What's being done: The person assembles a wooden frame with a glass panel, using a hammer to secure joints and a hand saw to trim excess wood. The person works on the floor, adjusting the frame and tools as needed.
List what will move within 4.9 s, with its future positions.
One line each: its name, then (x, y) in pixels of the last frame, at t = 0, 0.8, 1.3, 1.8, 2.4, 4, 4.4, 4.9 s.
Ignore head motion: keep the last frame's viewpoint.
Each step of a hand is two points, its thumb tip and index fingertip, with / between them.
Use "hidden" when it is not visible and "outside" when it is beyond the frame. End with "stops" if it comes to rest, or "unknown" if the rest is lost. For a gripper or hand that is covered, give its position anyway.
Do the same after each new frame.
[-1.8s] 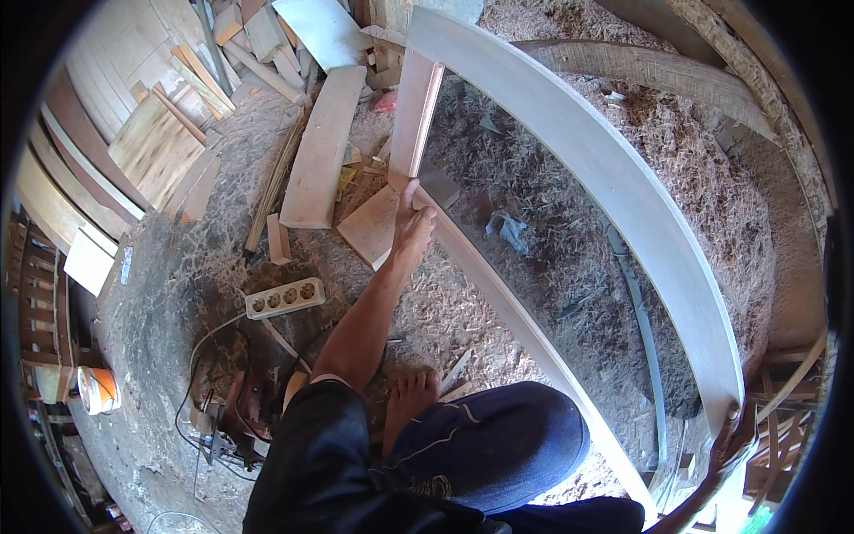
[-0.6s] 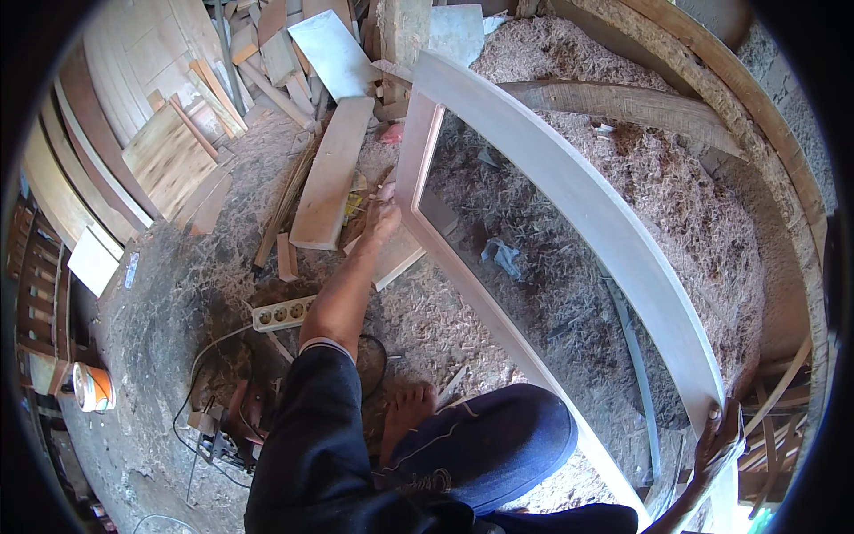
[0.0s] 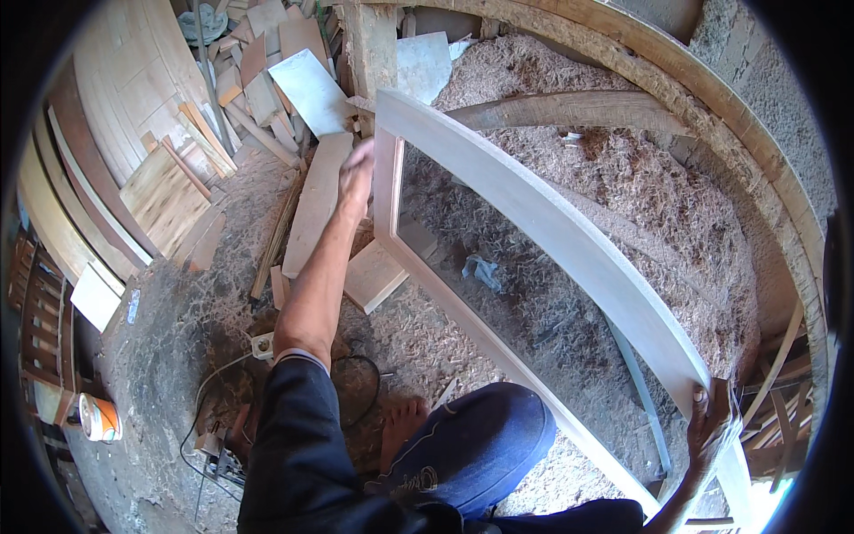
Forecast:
wooden frame with glass panel: (527, 300) (677, 441) (670, 458) (667, 461) (659, 455) (590, 379) (551, 347) (535, 310)
hatchet with wooden handle: hidden outside outside outside outside (757, 485) (778, 413) (395, 126)
left hand: (374, 154)/(375, 144) (591, 277)/(600, 217) (673, 390)/(672, 359) (671, 410)/(668, 377) (651, 398)/(653, 365) (704, 490)/(714, 441) (723, 413)/(739, 381) (438, 207)/(413, 166)
right hand: (703, 385)/(710, 391) (673, 373)/(691, 370) outside outside outside (775, 446)/(764, 419) (764, 402)/(743, 370) (646, 375)/(666, 328)

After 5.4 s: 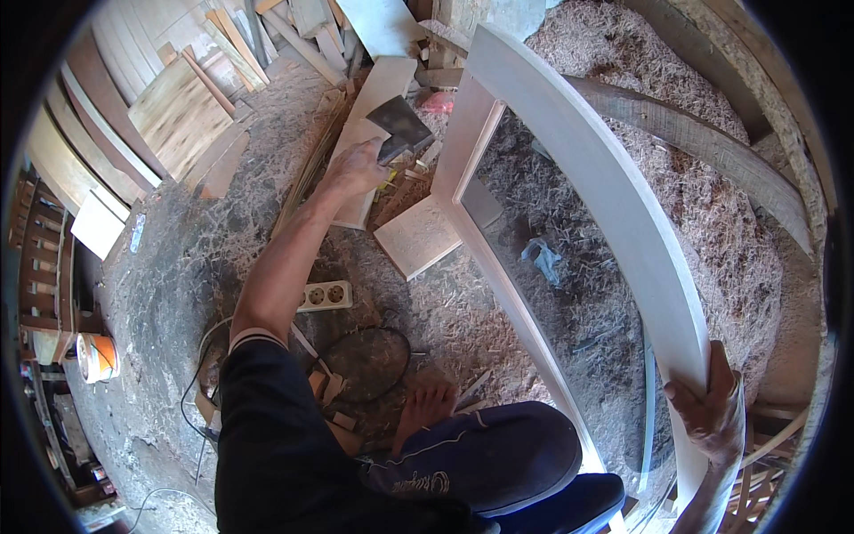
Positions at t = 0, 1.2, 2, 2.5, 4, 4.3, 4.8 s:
wooden frame with glass panel: (574, 287) (570, 281) (576, 279) (644, 428) (649, 484) (656, 454) (616, 384)
hatchet with wooden handle: (391, 142) (415, 113) (405, 166) hidden hidden hidden (394, 208)
left hand: (384, 171)/(380, 153) (405, 142)/(405, 126) (401, 191)/(400, 176) (401, 143)/(389, 128) (668, 389)/(667, 307) (660, 392)/(668, 323) (683, 401)/(696, 334)
right hand: (668, 378)/(693, 353) (666, 386)/(694, 369) (668, 389)/(694, 364) (651, 367)/(671, 338) (676, 461)/(706, 442) (670, 472)/(705, 457) (686, 471)/(713, 453)

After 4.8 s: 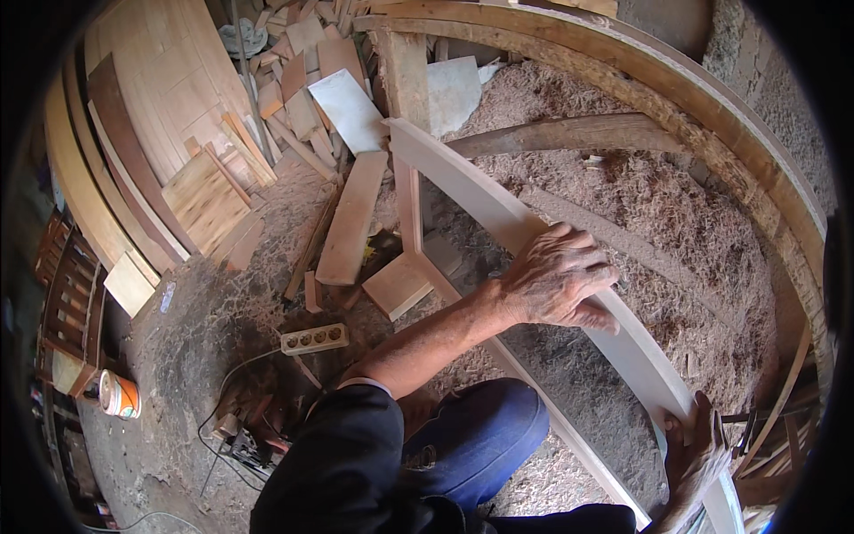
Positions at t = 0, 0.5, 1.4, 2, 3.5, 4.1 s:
wooden frame with glass panel: (547, 340) (523, 308) (524, 310) (626, 389) (680, 508) (667, 468)
wide wooden plank: (352, 216) (352, 216) (356, 219) (253, 75) hidden hidden
left hand: (610, 330)/(600, 272) (345, 243)/(328, 242) (348, 244)/(339, 249) (241, 148)/(234, 148) unknown
right hand: (673, 417)/(702, 393) (681, 420)/(706, 398) (672, 429)/(694, 404) (658, 428)/(695, 391) (675, 420)/(698, 391) (678, 398)/(706, 375)

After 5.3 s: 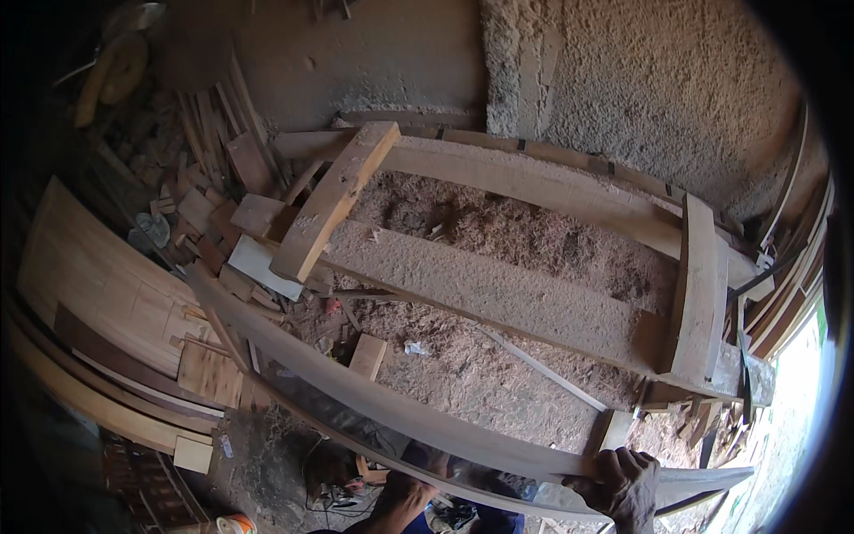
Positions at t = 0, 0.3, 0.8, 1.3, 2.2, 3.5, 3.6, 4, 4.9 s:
wooden frame with glass panel: (434, 454) (444, 374) (549, 306) (533, 274) (549, 275) (593, 257) (600, 252) (607, 253) (607, 253)
left hand: (393, 459)/(410, 455) (395, 438)/(415, 433) (401, 330)/(423, 335) (429, 266)/(448, 278) (413, 254)/(439, 266) (645, 357)/(647, 338) (669, 368)/(684, 341) (685, 359)/(705, 315) (693, 346)/(714, 316)
right hand: (562, 480)/(605, 469) (669, 377)/(682, 374) (616, 208)/(625, 223) (565, 183)/(574, 194) (580, 174)/(585, 167) (664, 400)/(649, 400) (645, 418)/(631, 417) (586, 472)/(577, 473) (609, 459)/(616, 464)

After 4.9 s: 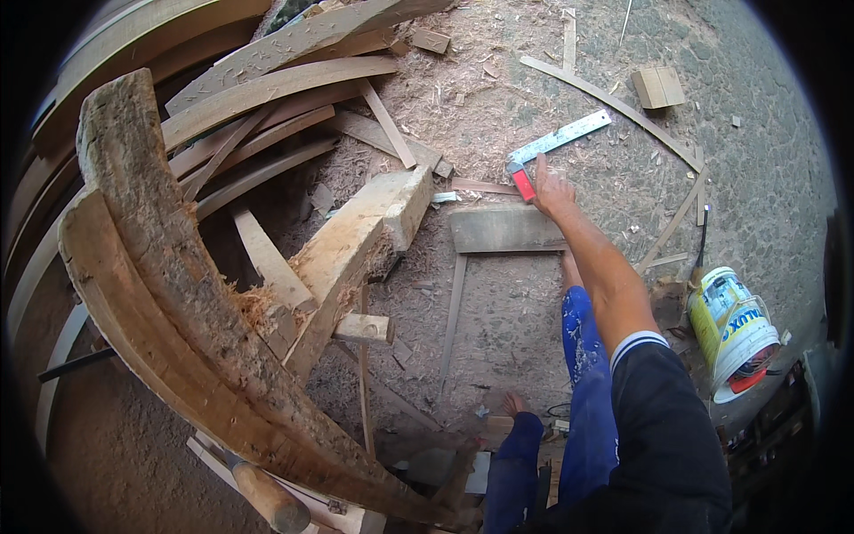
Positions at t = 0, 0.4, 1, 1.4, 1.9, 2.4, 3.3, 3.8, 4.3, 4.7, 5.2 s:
try square with red handle: (544, 146) (544, 144) (631, 188) hidden outside (271, 527) (268, 513) (269, 509) (90, 346) (136, 170) (112, 370)
chisel with wooden handle: (267, 497) (267, 497) (267, 497) (267, 497) (267, 497) (267, 497) (267, 497) (267, 497) (267, 497) (267, 497) (234, 464)
left hand: (335, 513)/(289, 507) (327, 508)/(284, 504) (352, 499)/(313, 499) (351, 489)/(298, 488) outside/(298, 495) (396, 513)/(339, 498) unknown
right hand: (541, 189)/(545, 158) (520, 179)/(520, 163) (622, 211)/(636, 177) unknown

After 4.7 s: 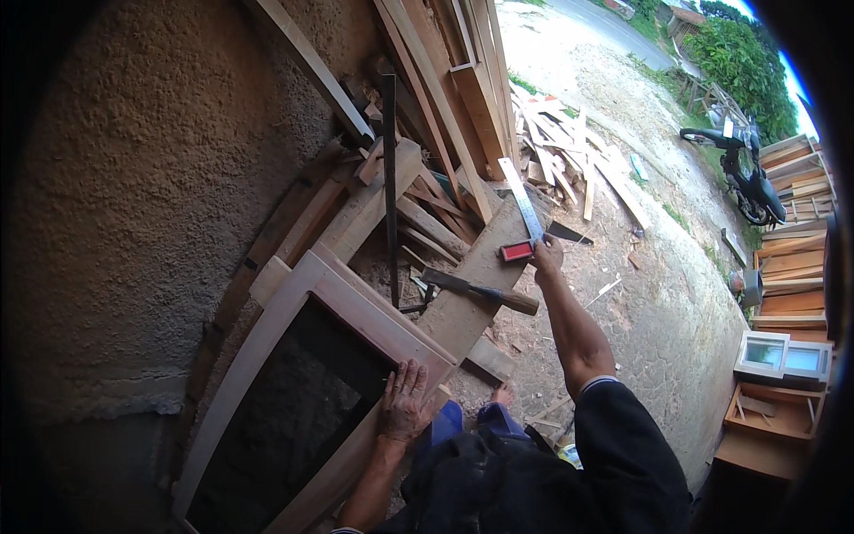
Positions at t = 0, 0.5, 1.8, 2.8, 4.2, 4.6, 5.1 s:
chisel with wooden handle: (483, 291) (478, 291) (546, 415) hidden hidden hidden hidden
long dark metal bar clamp: (391, 187) (391, 187) (391, 187) (391, 187) (394, 187) (445, 210) (521, 234)
right hand: (536, 237)/(542, 232) (491, 307)/(489, 285) (535, 413)/(538, 421) (563, 309)/(564, 299) (393, 248)/(390, 246) (418, 294)/(414, 289) (444, 293)/(442, 291)

